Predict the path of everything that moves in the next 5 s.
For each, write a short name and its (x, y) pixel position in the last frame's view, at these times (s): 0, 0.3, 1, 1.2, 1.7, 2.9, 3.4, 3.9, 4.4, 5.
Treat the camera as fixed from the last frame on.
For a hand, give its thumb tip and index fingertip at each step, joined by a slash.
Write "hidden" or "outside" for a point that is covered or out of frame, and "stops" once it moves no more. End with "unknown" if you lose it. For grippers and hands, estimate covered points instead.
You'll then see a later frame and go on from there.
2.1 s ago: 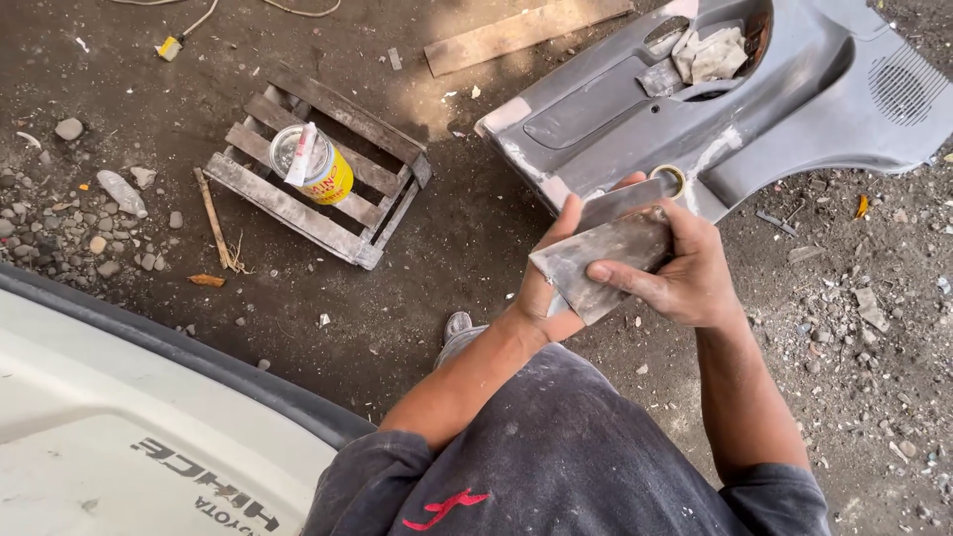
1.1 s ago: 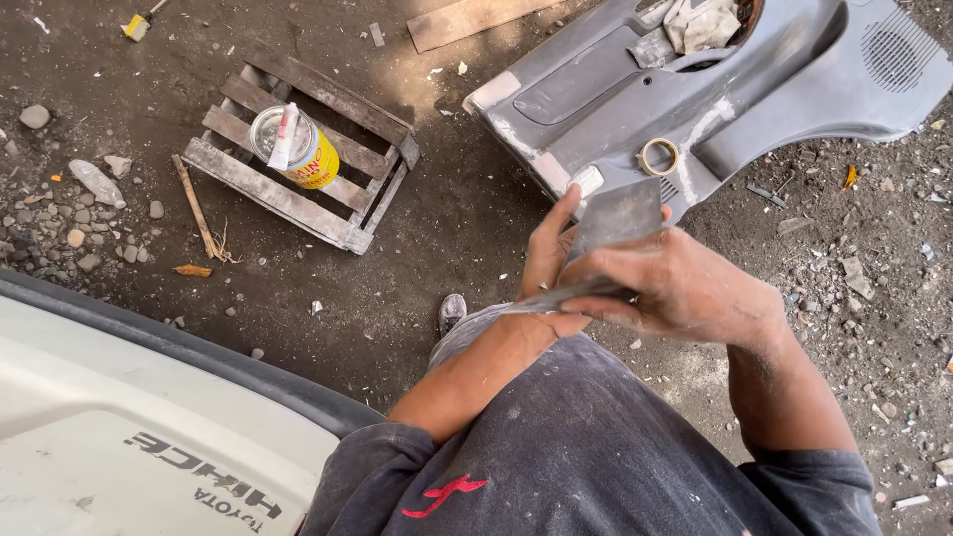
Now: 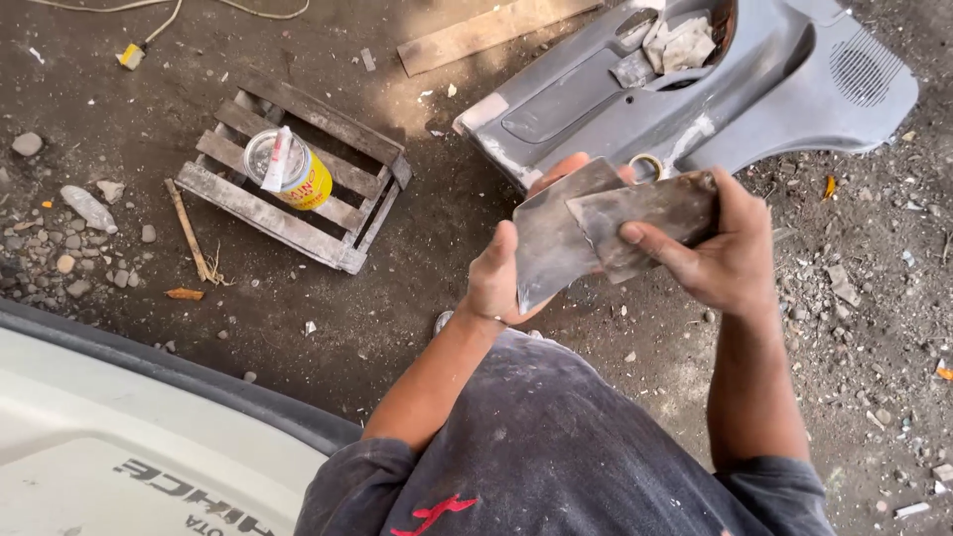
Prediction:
stained metal putty scraper: (643, 222) (570, 286) (581, 231) (551, 276) (573, 203) (474, 266) (475, 273) (514, 263) (492, 257) (444, 281)
smooth gray metal putty scraper: (554, 238) (555, 214) (524, 241) (530, 221) (502, 244) (420, 266) (414, 272) (420, 279) (443, 308) (424, 255)
left hand: (501, 229)/(584, 156) (477, 230)/(550, 142) (449, 205)/(553, 159) (449, 207)/(541, 156) (446, 226)/(543, 185) (348, 222)/(461, 197) (341, 235)/(457, 197) (364, 248)/(438, 205) (360, 244)/(483, 245) (351, 256)/(470, 201)
right hand: (631, 233)/(663, 185) (566, 294)/(587, 269) (571, 242)/(599, 204) (537, 280)/(573, 240) (560, 210)/(595, 199) (462, 268)/(488, 251) (457, 269)/(486, 240) (502, 267)/(526, 241) (486, 272)/(500, 230) (430, 272)/(461, 214)

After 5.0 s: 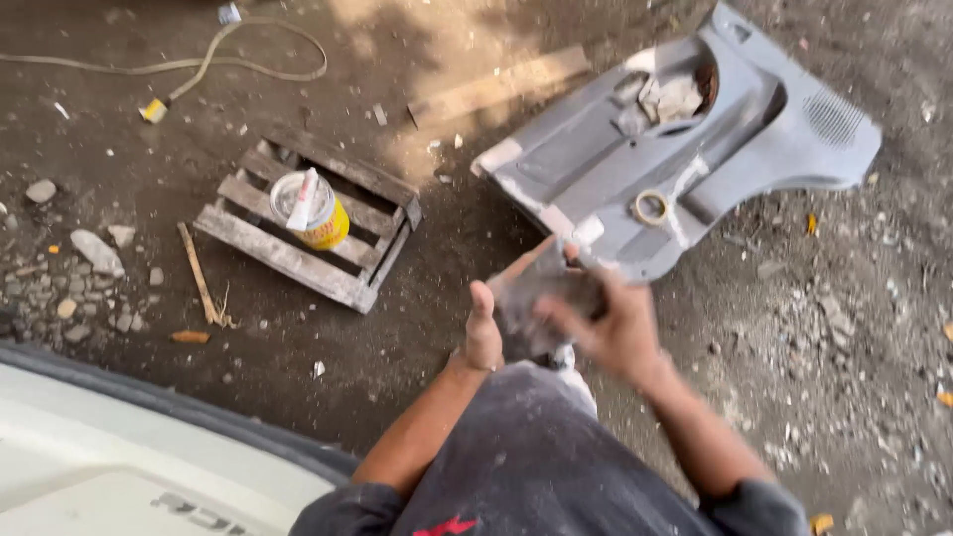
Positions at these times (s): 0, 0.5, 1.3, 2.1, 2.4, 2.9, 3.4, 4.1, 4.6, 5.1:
stained metal putty scraper: (551, 308) (595, 284) (607, 259) (586, 287) (549, 340) (543, 345) (636, 264) (627, 256) (654, 283) (630, 247)
smooth gray metal putty scraper: (527, 286) (507, 262) (541, 310) (535, 320) (557, 284) (565, 293) (527, 243) (558, 261) (596, 314) (555, 272)
left hand: (472, 287)/(558, 238) (478, 246)/(485, 230) (526, 261)/(589, 270) (532, 261)/(588, 259) (543, 249)/(578, 250) (551, 262)/(582, 274) (496, 249)/(490, 244) (547, 310)/(545, 299) (497, 272)/(513, 265) (541, 291)/(549, 276)
right hand: (533, 301)/(570, 247) (588, 282)/(604, 262) (603, 269)/(617, 232) (578, 292)/(596, 255) (552, 354)/(564, 323) (553, 366)/(558, 336) (638, 264)/(653, 245) (621, 253)/(633, 217) (654, 292)/(652, 259) (627, 243)/(641, 216)

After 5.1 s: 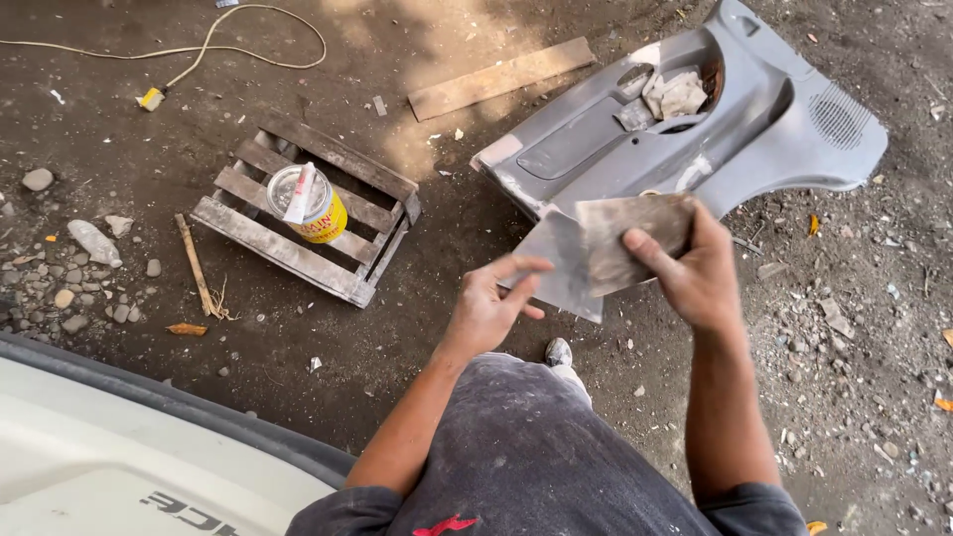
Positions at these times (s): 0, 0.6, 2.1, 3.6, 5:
stained metal putty scraper: (633, 240) (488, 205) (516, 248) (524, 236) (535, 315)
smooth gray metal putty scraper: (555, 265) (633, 265) (557, 308) (547, 314) (599, 243)
left hand: (540, 283)/(549, 268) (503, 251)/(501, 245) (460, 214)/(538, 193) (461, 203)/(551, 183) (503, 245)/(593, 263)
right hand: (630, 236)/(645, 208) (631, 273)/(658, 211) (550, 316)/(582, 286) (535, 321)/(568, 295) (582, 255)/(625, 221)

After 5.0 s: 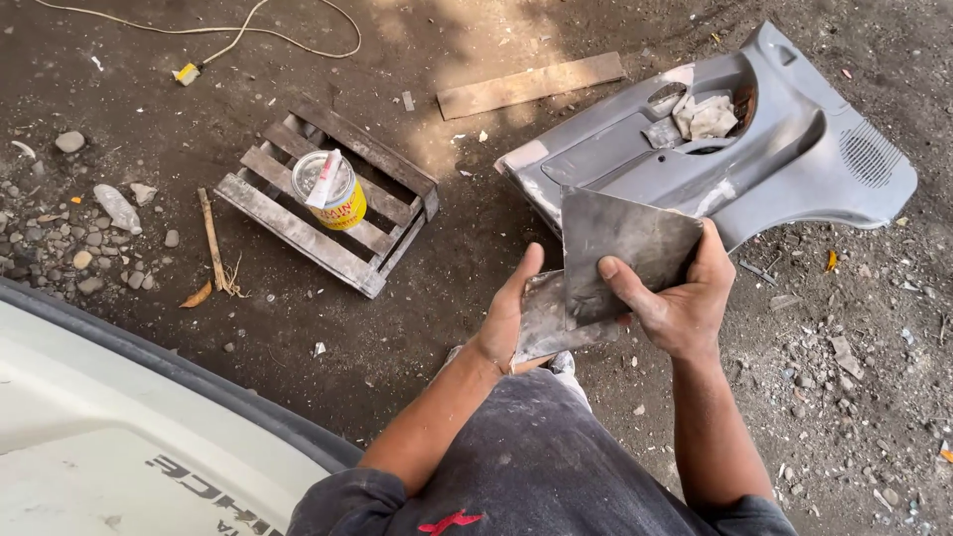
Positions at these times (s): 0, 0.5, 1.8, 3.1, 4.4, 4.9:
stained metal putty scraper: (554, 316) (533, 327) (545, 292) (545, 291) (568, 237) (568, 244)
smooth gray metal putty scraper: (625, 250) (594, 272) (563, 334) (578, 303) (640, 276) (596, 312)
left hand: (529, 244)/(615, 270) (532, 261)/(579, 260) (536, 236)/(585, 244) (536, 251)/(564, 230) (512, 225)/(613, 182) (502, 232)/(587, 188)
right hand: (608, 261)/(654, 231) (582, 285)/(625, 245) (566, 344)/(587, 315) (576, 314)/(603, 291) (624, 290)/(672, 263) (579, 326)/(621, 298)

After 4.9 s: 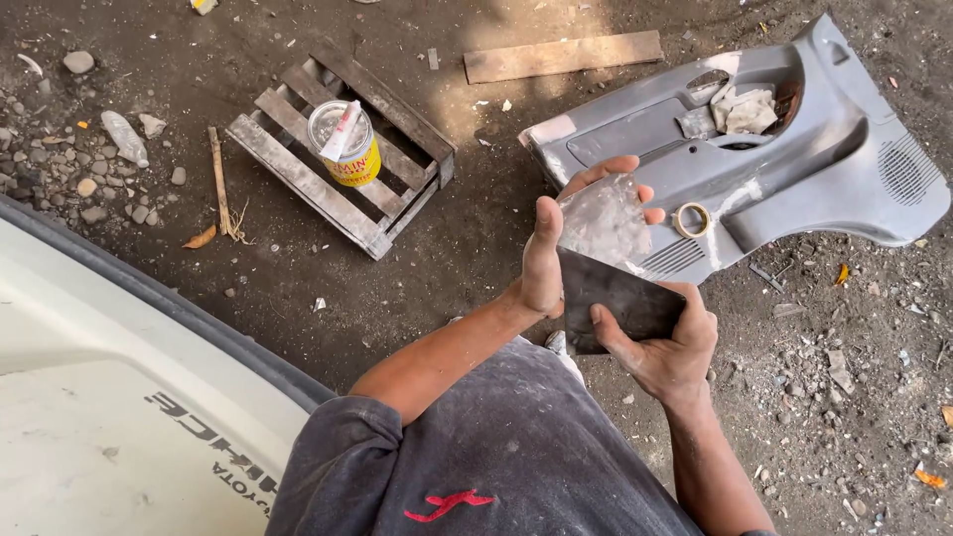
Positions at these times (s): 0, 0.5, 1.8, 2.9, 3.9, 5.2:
stained metal putty scraper: (603, 228) (585, 239) (612, 301) (783, 229) (699, 247) (668, 251)
smooth gray metal putty scraper: (616, 302) (663, 281) (603, 345) (628, 249) (628, 267) (588, 247)
left hand: (538, 207)/(629, 171) (572, 186)/(637, 160) (611, 287)/(615, 265) (598, 297)/(592, 285) (524, 211)/(523, 210) (583, 260)/(571, 237)
right hand: (597, 314)/(645, 290) (645, 293)/(690, 259) (620, 351)/(625, 343) (772, 257)/(786, 243) (706, 270)/(729, 244) (656, 271)/(662, 253)

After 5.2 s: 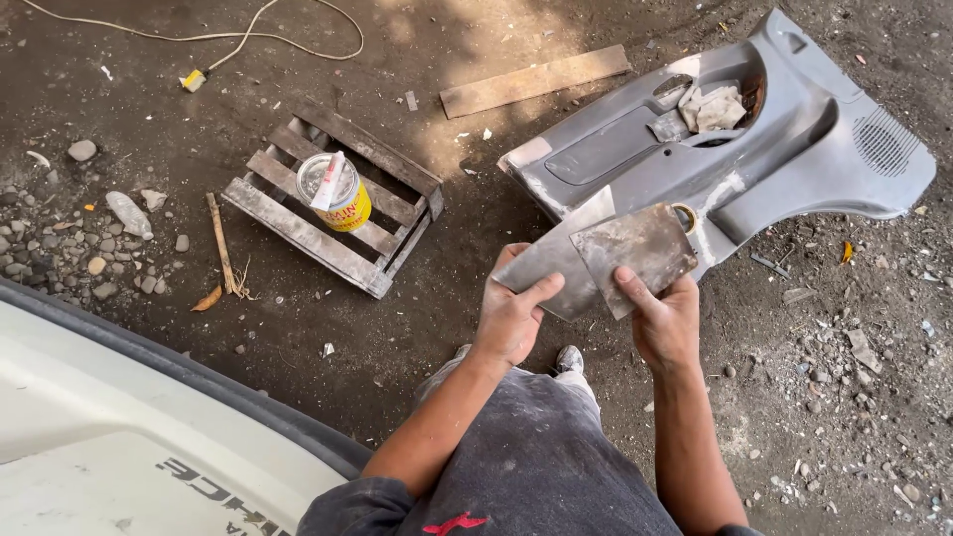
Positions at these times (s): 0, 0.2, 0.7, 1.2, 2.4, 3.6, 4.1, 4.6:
stained metal putty scraper: (634, 256) (643, 253) (615, 284) (584, 303) (588, 314) (605, 326) (561, 276) (597, 272)
smooth gray metal putty scraper: (557, 262) (569, 280) (552, 291) (575, 258) (584, 263) (570, 355) (550, 327) (593, 331)
left hand: (553, 276)/(540, 255) (488, 254)/(552, 251) (538, 308)/(559, 266) (525, 238)/(601, 262) (522, 242)/(610, 266) (579, 335)/(565, 328) (540, 302)/(531, 299) (588, 298)/(577, 298)
right hand: (624, 277)/(631, 259) (640, 268)/(647, 240) (606, 305)/(628, 269) (578, 316)/(610, 276) (584, 344)/(590, 308) (603, 341)/(599, 297) outside/(904, 444) (755, 328)/(737, 242)

